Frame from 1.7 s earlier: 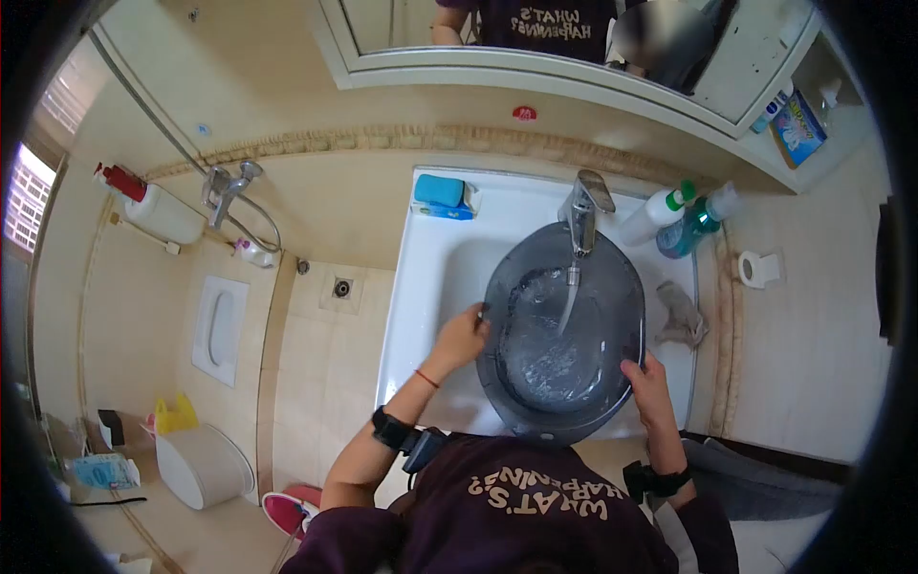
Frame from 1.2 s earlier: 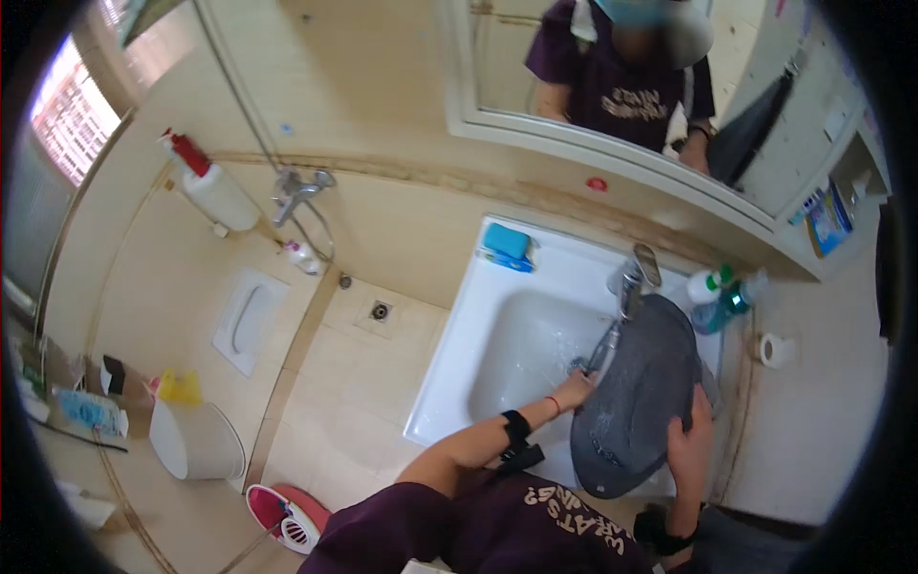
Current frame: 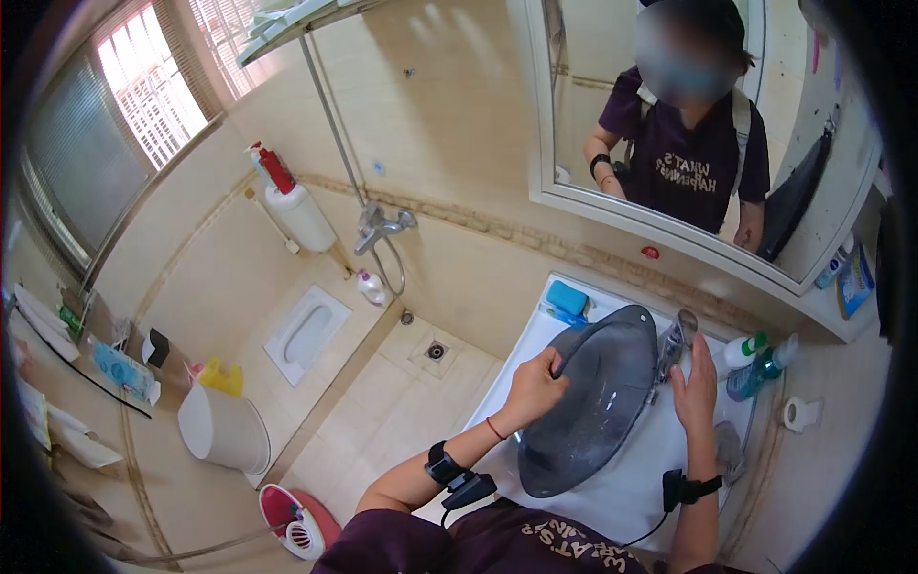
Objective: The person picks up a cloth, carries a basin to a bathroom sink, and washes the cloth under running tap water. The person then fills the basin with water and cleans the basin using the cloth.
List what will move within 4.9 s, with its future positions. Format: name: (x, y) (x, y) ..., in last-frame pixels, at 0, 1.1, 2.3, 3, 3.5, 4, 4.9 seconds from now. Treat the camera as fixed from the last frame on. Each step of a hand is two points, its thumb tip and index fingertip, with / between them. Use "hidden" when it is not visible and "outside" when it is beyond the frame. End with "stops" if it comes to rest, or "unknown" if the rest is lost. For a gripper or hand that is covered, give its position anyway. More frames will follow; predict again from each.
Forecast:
translucent gray plastic basin: (588, 400) (616, 406) (528, 360) (522, 341) (568, 354) stops
small light gray cloth: (729, 451) (729, 451) (729, 451) (719, 425) (668, 443) (670, 442) (697, 428)
left hand: (563, 375)/(549, 369) (553, 442)/(545, 442) (482, 381)/(478, 374) (469, 363)/(471, 371) (603, 428)/(605, 413) (665, 433)/(666, 424) (694, 431)/(683, 428)
right hand: (680, 366)/(700, 332) (676, 385)/(686, 354) (669, 438)/(671, 421) (715, 435)/(724, 426) (676, 444)/(682, 439) (694, 451)/(700, 449) (690, 443)/(703, 426)

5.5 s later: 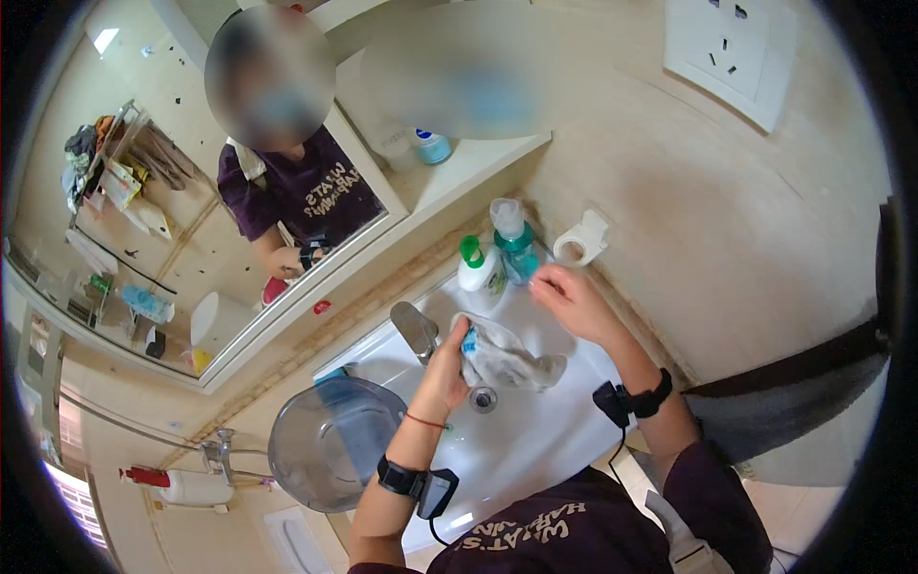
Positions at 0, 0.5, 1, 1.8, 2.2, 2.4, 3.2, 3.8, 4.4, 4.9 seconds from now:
small light gray cloth: (505, 357) (508, 256) (502, 259) (469, 377) (467, 385) (478, 392) (472, 414) (478, 402) (453, 396) (456, 411)
left hand: (466, 316)/(488, 321) (470, 237)/(494, 229) (474, 245)/(493, 237) (470, 384)/(466, 361) (459, 391)/(475, 391) (456, 380)/(476, 381) (460, 395)/(477, 388) (479, 386)/(482, 383) (450, 373)/(460, 379) (434, 399)/(457, 394)
right hand: (538, 283)/(537, 287) (490, 195)/(493, 197) (495, 205)/(499, 208) (482, 337)/(468, 352) (459, 362)/(471, 365) (440, 397)/(452, 401) (464, 383)/(471, 393) (448, 355)/(434, 328) (445, 332)/(438, 310) (454, 369)/(455, 373)

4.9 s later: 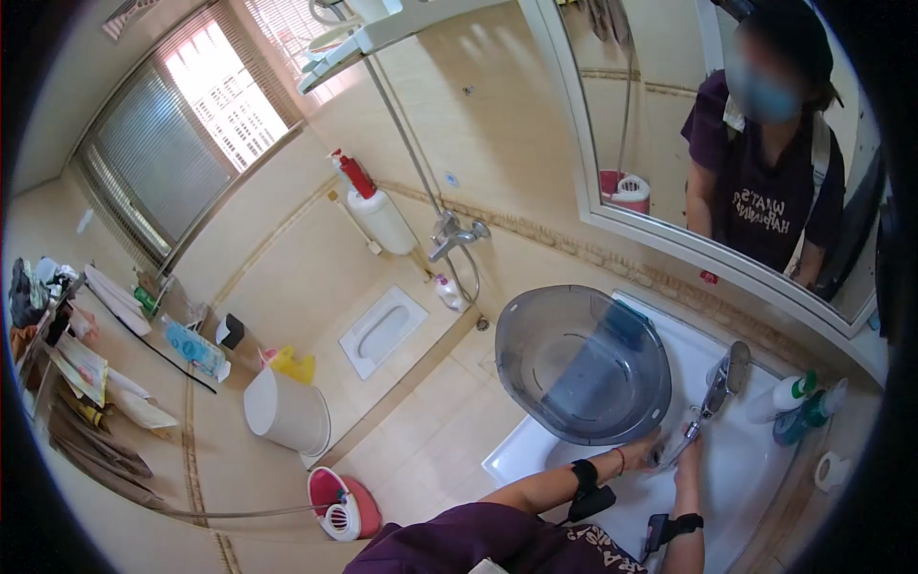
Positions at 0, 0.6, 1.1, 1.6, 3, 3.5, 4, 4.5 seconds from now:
small light gray cloth: (664, 451) (670, 460) (671, 456) (677, 454) (672, 456) (731, 401) (681, 376) (674, 448)
left hand: (658, 421)/(669, 437) (674, 429)/(681, 439) (669, 425)/(671, 445) (670, 425)/(679, 442) (681, 431)/(682, 429) (684, 423)/(688, 422) (679, 408)/(672, 406) (675, 431)/(678, 439)
right hand: (692, 422)/(683, 422) (693, 430)/(683, 441) (697, 429)/(692, 430) (666, 449)/(668, 454) (701, 439)/(701, 436) (721, 409)/(735, 394) (678, 400)/(683, 369) (675, 453)/(672, 449)

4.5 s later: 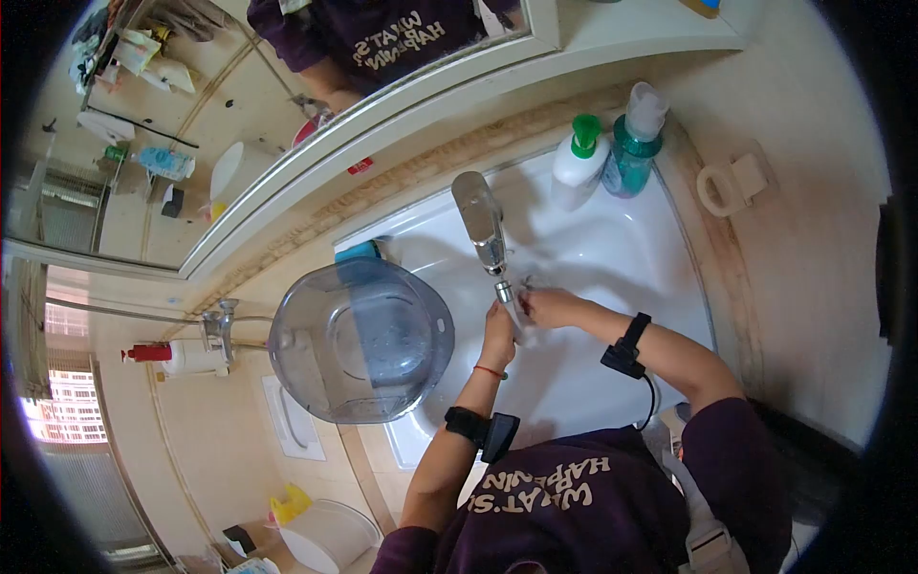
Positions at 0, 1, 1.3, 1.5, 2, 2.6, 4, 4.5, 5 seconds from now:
small light gray cloth: (522, 303) (513, 334) (523, 333) (529, 323) (503, 342) (506, 335) (540, 313) (601, 236) (602, 344)
left hand: (504, 293)/(518, 292) (489, 303)/(506, 303) (509, 312)/(517, 318) (510, 309)/(519, 304) (488, 321)/(501, 312) (493, 315)/(516, 316) (531, 302)/(546, 299) (514, 290)/(528, 288) (510, 293)/(525, 294)
right hand: (527, 307)/(524, 303) (510, 318)/(513, 300) (542, 331)/(540, 309) (545, 313)/(548, 289) (504, 317)/(508, 315) (482, 349)/(502, 353) (540, 291)/(528, 295) (623, 236)/(614, 222) (626, 343)/(627, 341)

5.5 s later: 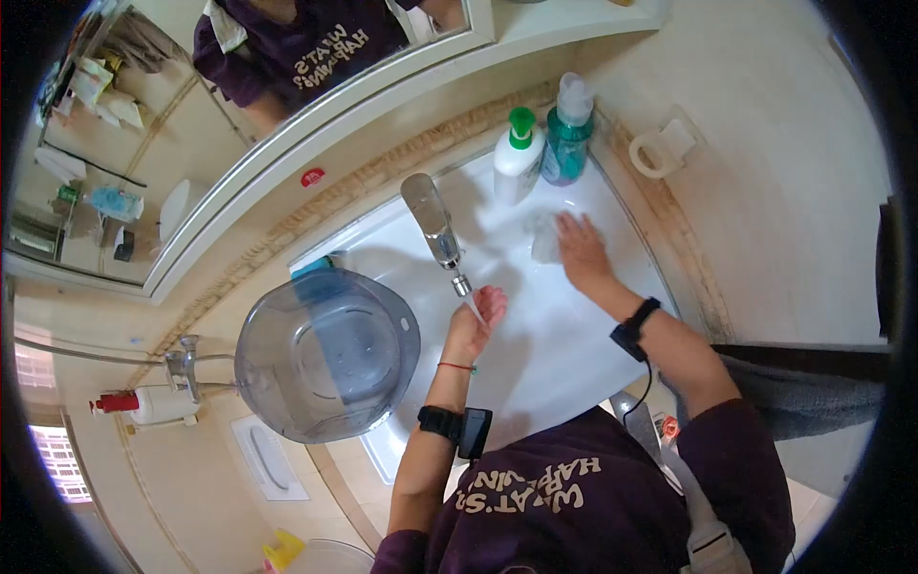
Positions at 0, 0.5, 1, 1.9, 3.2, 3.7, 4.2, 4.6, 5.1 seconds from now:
small light gray cloth: (546, 238) (511, 282) (472, 328) (517, 283) (487, 322) (488, 316) (490, 391) (489, 356) (489, 317)
left hand: (476, 290)/(490, 287) (472, 296)/(486, 293) (432, 301)/(438, 303) (488, 294)/(495, 298) (471, 313)/(478, 312) (476, 305)/(480, 299) (500, 383)/(509, 373) (499, 354)/(502, 343) (470, 291)/(468, 287)
right hand: (562, 245)/(556, 223) (505, 311)/(498, 294) (469, 317)/(469, 316) (529, 244)/(528, 238) (475, 286)/(468, 283) (510, 327)/(507, 300) (509, 330)/(492, 313) (502, 317)/(496, 308) (482, 284)/(484, 296)

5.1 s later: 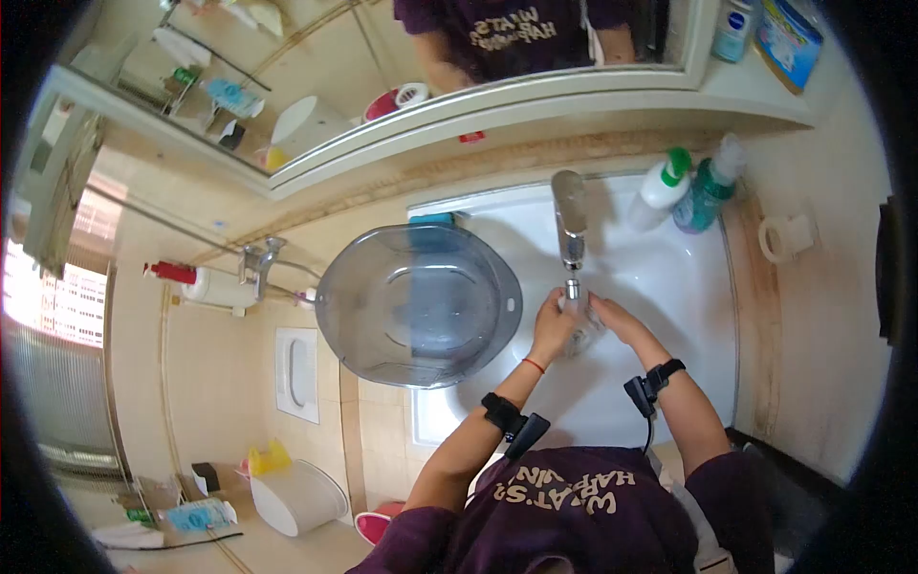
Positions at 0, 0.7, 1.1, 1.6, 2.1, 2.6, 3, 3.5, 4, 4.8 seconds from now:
small light gray cloth: (579, 327) (578, 336) (609, 296) (569, 326) (566, 324) (574, 325) (567, 331) (571, 315) (582, 318) (599, 322)
left hand: (575, 297)/(573, 292) (553, 299)/(564, 307) (580, 298)/(582, 294) (540, 318)/(551, 317) (544, 293)/(576, 307) (555, 301)/(572, 304) (556, 293)/(572, 300) (555, 281)/(572, 292) (570, 288)/(590, 295) (583, 290)/(606, 295)
right hand: (585, 295)/(580, 306) (589, 298)/(580, 297) (619, 300)/(619, 278) (589, 320)/(582, 304) (545, 326)/(549, 320) (561, 299)/(571, 302) (555, 310)/(551, 311) (565, 307)/(565, 299) (565, 305)/(567, 298) (601, 279)/(598, 279)

